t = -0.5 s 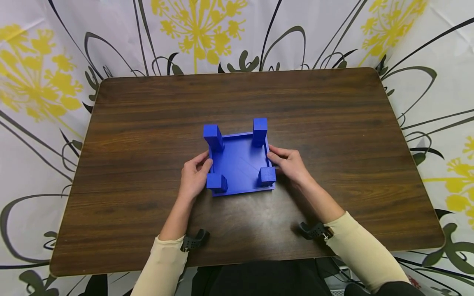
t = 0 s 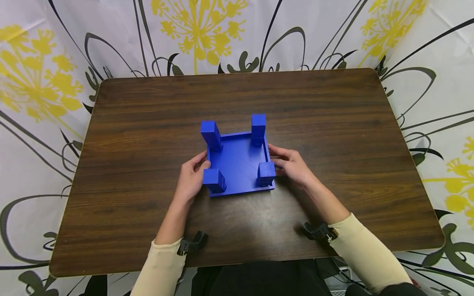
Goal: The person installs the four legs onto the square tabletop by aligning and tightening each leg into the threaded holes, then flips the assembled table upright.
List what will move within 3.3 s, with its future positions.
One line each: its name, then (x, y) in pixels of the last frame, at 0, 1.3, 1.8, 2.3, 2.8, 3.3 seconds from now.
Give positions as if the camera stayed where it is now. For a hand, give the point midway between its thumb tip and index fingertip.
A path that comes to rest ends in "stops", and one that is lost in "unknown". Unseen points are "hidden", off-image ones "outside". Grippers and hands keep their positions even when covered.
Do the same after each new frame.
blue square toy table with four legs: (238, 161) (238, 156) (236, 157) (235, 145) (240, 148) hidden
right hand: (259, 152) (263, 163) (267, 160) (267, 155) (264, 141) unknown

